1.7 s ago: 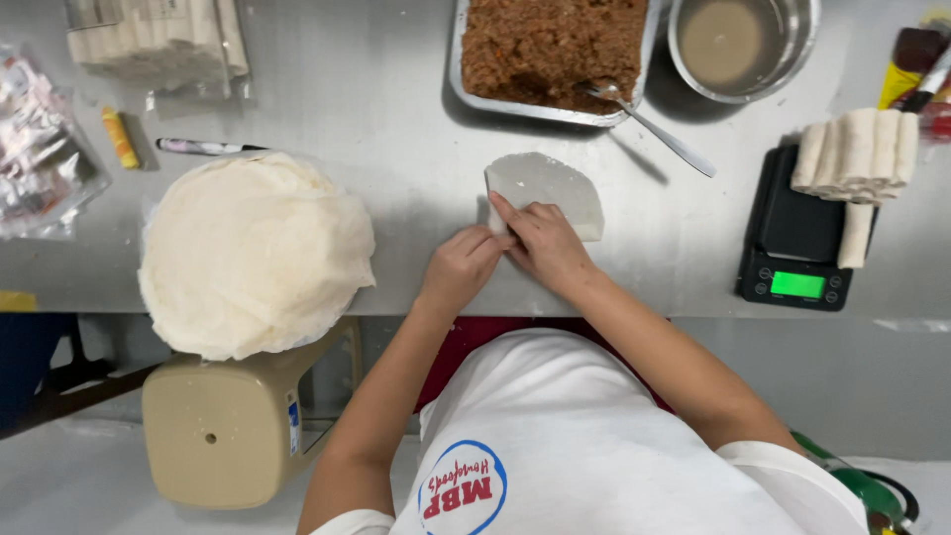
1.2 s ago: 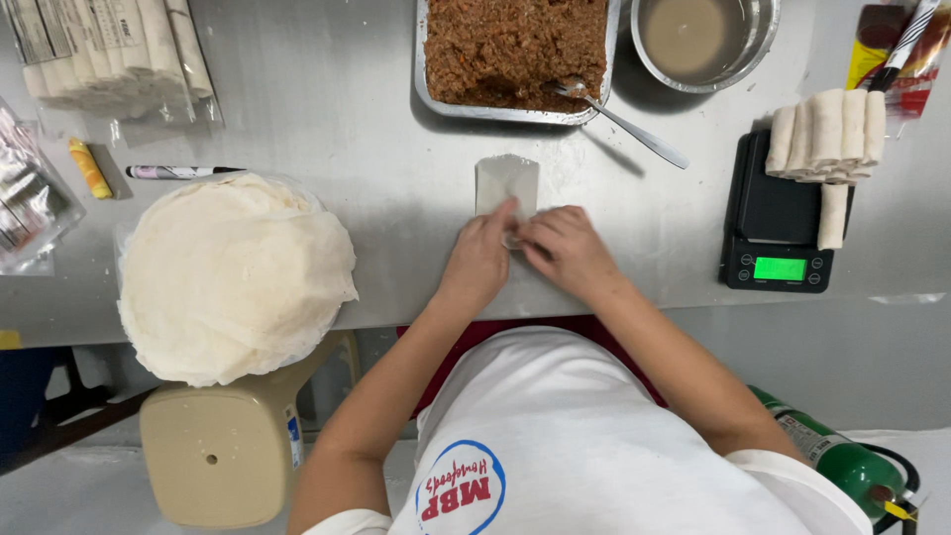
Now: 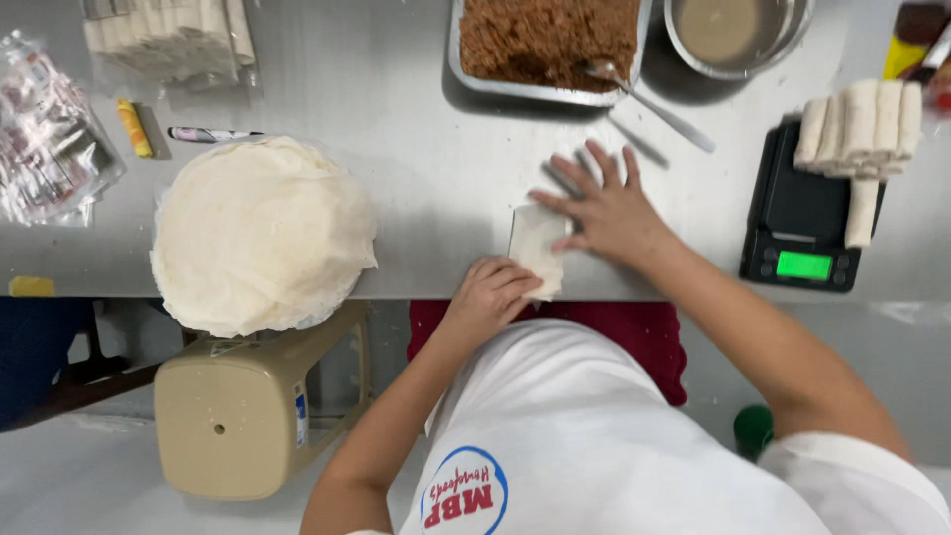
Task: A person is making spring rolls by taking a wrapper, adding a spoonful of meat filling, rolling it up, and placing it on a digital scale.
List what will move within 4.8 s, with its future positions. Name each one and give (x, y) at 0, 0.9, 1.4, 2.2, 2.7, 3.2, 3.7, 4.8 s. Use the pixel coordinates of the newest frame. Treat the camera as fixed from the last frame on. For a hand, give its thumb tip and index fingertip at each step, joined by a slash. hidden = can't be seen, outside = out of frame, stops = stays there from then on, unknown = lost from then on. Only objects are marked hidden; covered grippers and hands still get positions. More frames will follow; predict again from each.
spring roll in a thin wrapper: (538, 253) (544, 224) (549, 206) (804, 209) (825, 179) (850, 206) stops
spring roll in a thin wrapper: (285, 230) (285, 230) (285, 230) (285, 230) (285, 230) (335, 215) (539, 199) (518, 188)
metal fork: (648, 104) (648, 104) (648, 104) (648, 104) (648, 104) (648, 104) (648, 104) (596, 127)
left hand: (537, 293)/(543, 279) (534, 248)/(524, 243) (529, 214)/(525, 207) (588, 258)/(586, 243) (534, 281)/(539, 273) (381, 238)/(377, 241) (509, 259)/(508, 244) (490, 215)/(486, 199)
right hand: (552, 257)/(535, 200) (544, 251)/(546, 242) (563, 219)/(564, 208) (760, 246)/(775, 227) (817, 201)/(846, 189) unknown

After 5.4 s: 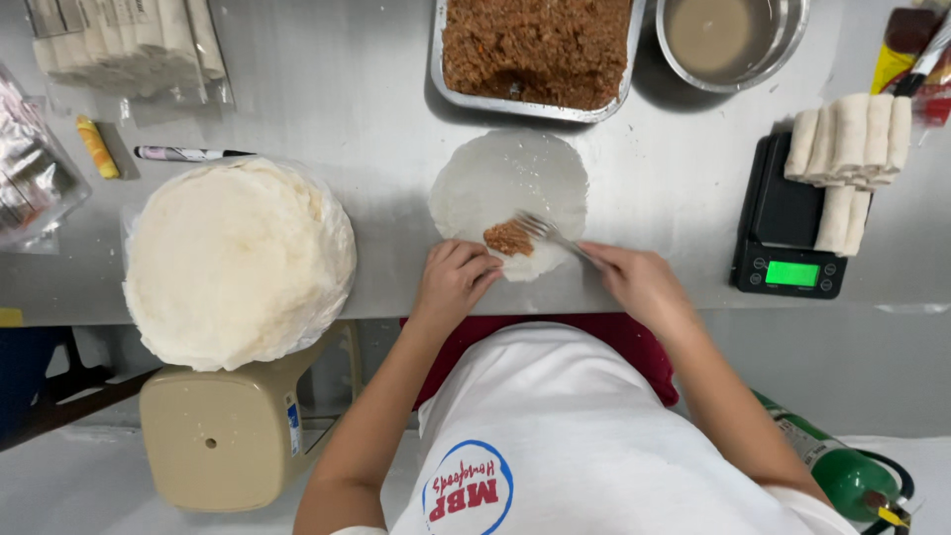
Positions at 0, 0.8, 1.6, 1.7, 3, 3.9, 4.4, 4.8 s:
spring roll in a thin wrapper: (510, 205) (508, 215) (528, 208) (528, 208) (526, 250) (530, 254) (527, 248) (533, 232)
metal fork: (572, 247) (631, 120) stops
left hand: (498, 272)/(496, 265) (510, 254)/(506, 239) (499, 252)/(504, 247) (508, 252)/(518, 245) (522, 285)/(535, 273) (524, 285)/(517, 272) (524, 271)/(514, 252) (514, 239)/(520, 233)
right hand: (605, 265)/(580, 245) (522, 253)/(509, 236) (503, 259)/(486, 212) (519, 261)/(505, 214) (586, 243)/(591, 177) (530, 288)/(529, 266) (538, 265)/(532, 249) (557, 240)/(541, 228)

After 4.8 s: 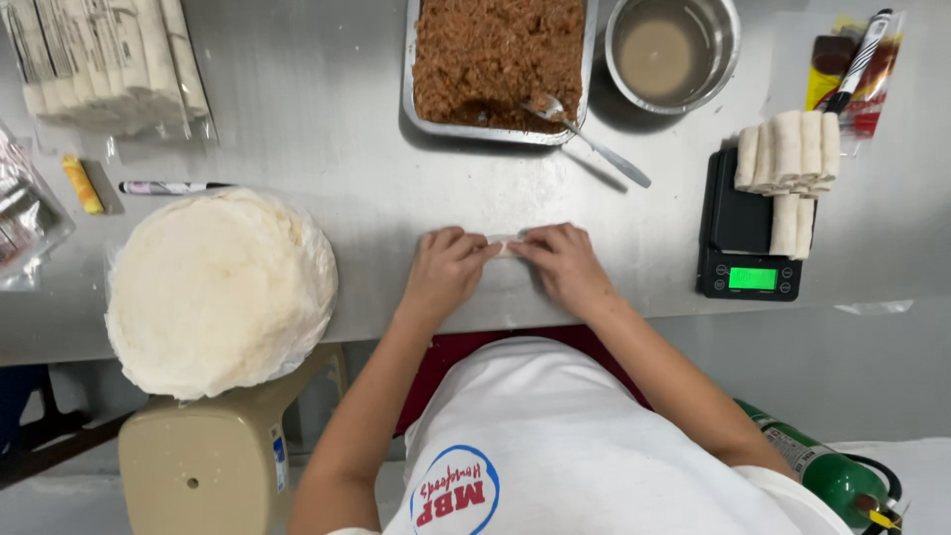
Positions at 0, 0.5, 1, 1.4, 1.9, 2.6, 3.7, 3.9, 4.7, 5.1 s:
spring roll in a thin wrapper: (504, 247) (555, 302) (767, 223) (775, 214) (768, 222) stops
thin round wrapper: hidden hidden hidden hidden (208, 297) (485, 216) (485, 230) (488, 230) (451, 276) (452, 261)
thin round wrapper: hidden hidden hidden hidden (208, 297) (479, 218) (479, 230) (482, 231) (447, 276) (446, 262)
left hand: (487, 255)/(493, 249) (524, 307)/(525, 281) (512, 295)/(522, 279) (495, 321)/(502, 303) (295, 296)/(294, 298) (496, 293)/(484, 272) (493, 273)/(486, 278) (497, 276)/(494, 276) (455, 227)/(463, 207) (490, 277)/(483, 275)
right hand: (529, 255)/(513, 244) (572, 305)/(568, 288) (738, 237)/(784, 228) (760, 212)/(795, 213) (812, 223)/(798, 241) (572, 238)/(550, 233) (535, 284)/(545, 288) (543, 283)/(561, 239) (504, 274)/(505, 267) (508, 279)/(512, 283)

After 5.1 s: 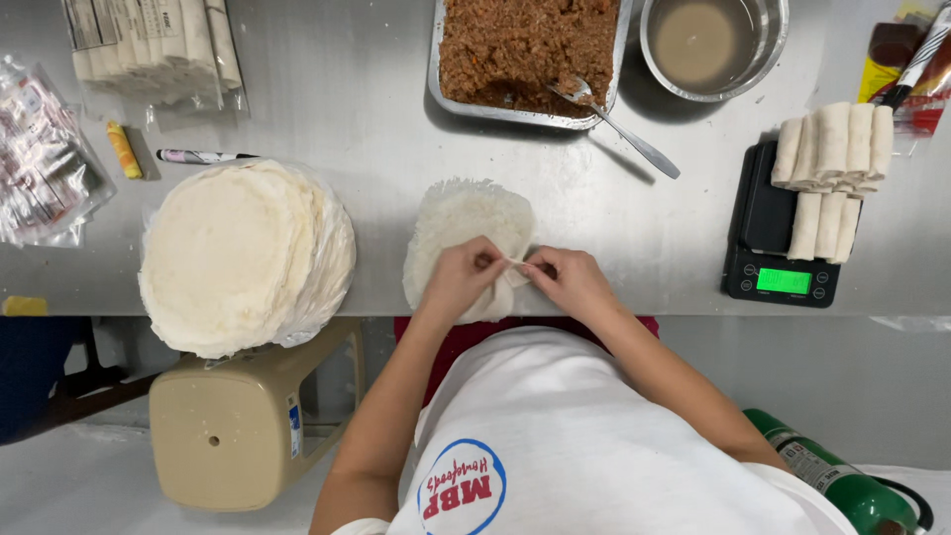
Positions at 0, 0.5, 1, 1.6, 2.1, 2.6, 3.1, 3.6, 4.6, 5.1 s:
thin round wrapper: (473, 248) (475, 249) (477, 246) (497, 253) (503, 261) (512, 255) (518, 245) (522, 236) (529, 238) (524, 232)
thin round wrapper: (467, 248) (468, 249) (468, 246) (491, 253) (499, 265) (508, 258) (514, 248) (518, 239) (521, 242) (506, 238)
left hand: (509, 265)/(502, 264) (494, 269)/(495, 240) (496, 265)/(505, 241) (482, 261)/(491, 244) (496, 248)/(487, 222) (506, 265)/(496, 231) (482, 242)/(500, 208) (523, 230)/(513, 219) (487, 220)/(493, 199) (469, 247)/(477, 231)
right hand: (527, 269)/(531, 274) (516, 257)/(520, 231) (516, 260)/(514, 219) (536, 240)/(523, 222) (498, 246)/(510, 213) (536, 236)/(513, 210) (560, 211)/(539, 196) (537, 220)/(536, 199) (561, 183)/(544, 179) (575, 208)/(572, 209)

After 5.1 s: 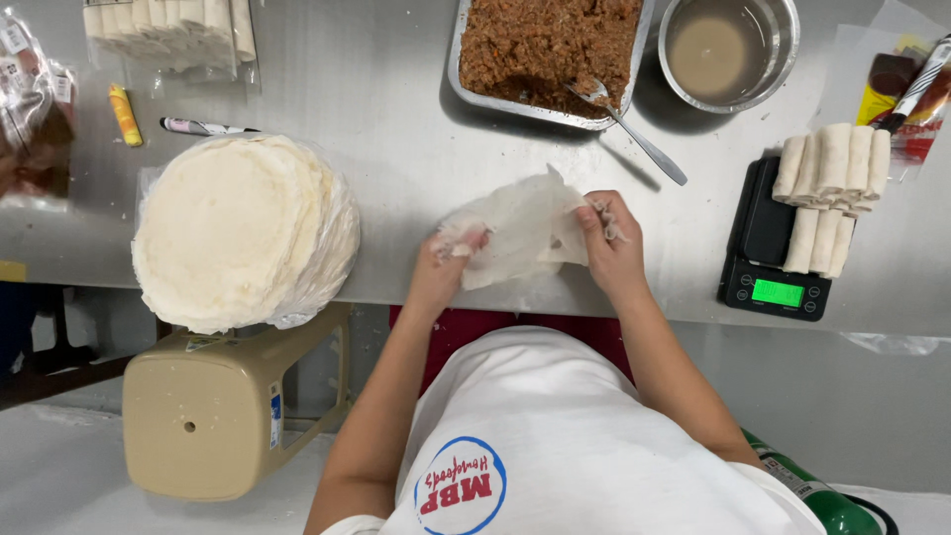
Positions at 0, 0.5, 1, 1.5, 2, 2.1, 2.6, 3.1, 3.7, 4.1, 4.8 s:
thin round wrapper: (532, 227) (548, 246) (547, 235) (551, 213) (549, 261) (551, 255) (552, 248) (561, 254) (593, 250) (482, 198) (509, 214)
thin round wrapper: (514, 232) (536, 252) (532, 241) (532, 225) (520, 252) (521, 247) (527, 246) (540, 248) (495, 242) (463, 287) (250, 226)
left hand: (476, 238)/(484, 223) (538, 246)/(534, 174) (516, 249)/(517, 218) (516, 219)/(505, 221) (524, 284)/(546, 252) (520, 277)/(538, 249) (544, 279)/(536, 251) (537, 253)/(530, 232) (460, 219)/(472, 220) (470, 314)/(480, 315) (525, 145)/(506, 114)
right hand: (584, 207)/(580, 208) (567, 214)/(566, 193) (570, 206)/(562, 200) (576, 182)/(575, 181) (554, 297)/(564, 244) (547, 307)/(552, 250) (564, 252)/(556, 242) (576, 239)/(564, 228) (614, 224)/(611, 217) (508, 170)/(494, 176) (613, 213)/(626, 168)

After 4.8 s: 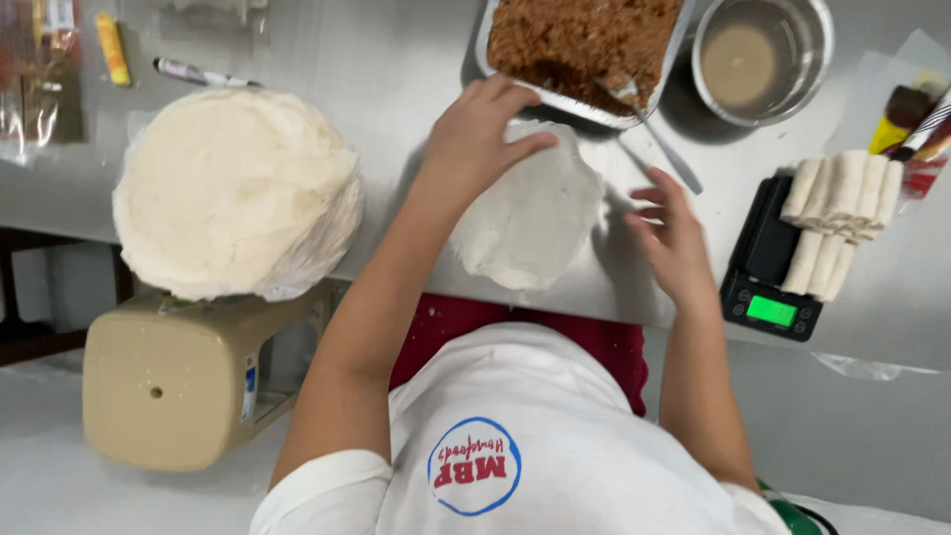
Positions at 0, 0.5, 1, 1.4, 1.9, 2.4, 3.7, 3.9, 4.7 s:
metal fork: (657, 137) (644, 131) (683, 122) (627, 109) (592, 187) (573, 241) (667, 137) stops
thin round wrapper: (529, 208) (538, 202) (500, 207) (501, 197) (496, 201) (501, 197) (507, 208) (506, 205) (536, 211)
left hand: (556, 138)/(537, 103) (569, 268)/(558, 269) (417, 221)/(421, 210) (536, 217)/(532, 204) (499, 286)/(495, 264) (500, 273)/(496, 271) (492, 254)/(494, 240) (456, 235)/(451, 229) (522, 243)/(537, 236)
right hand: (630, 218)/(648, 173) (658, 160)/(661, 136) (713, 167)/(701, 140) (679, 139)/(636, 110) (643, 220)/(624, 229) (609, 263)/(587, 249) (505, 252)/(502, 246) (504, 238)/(503, 232) (575, 252)/(578, 243)

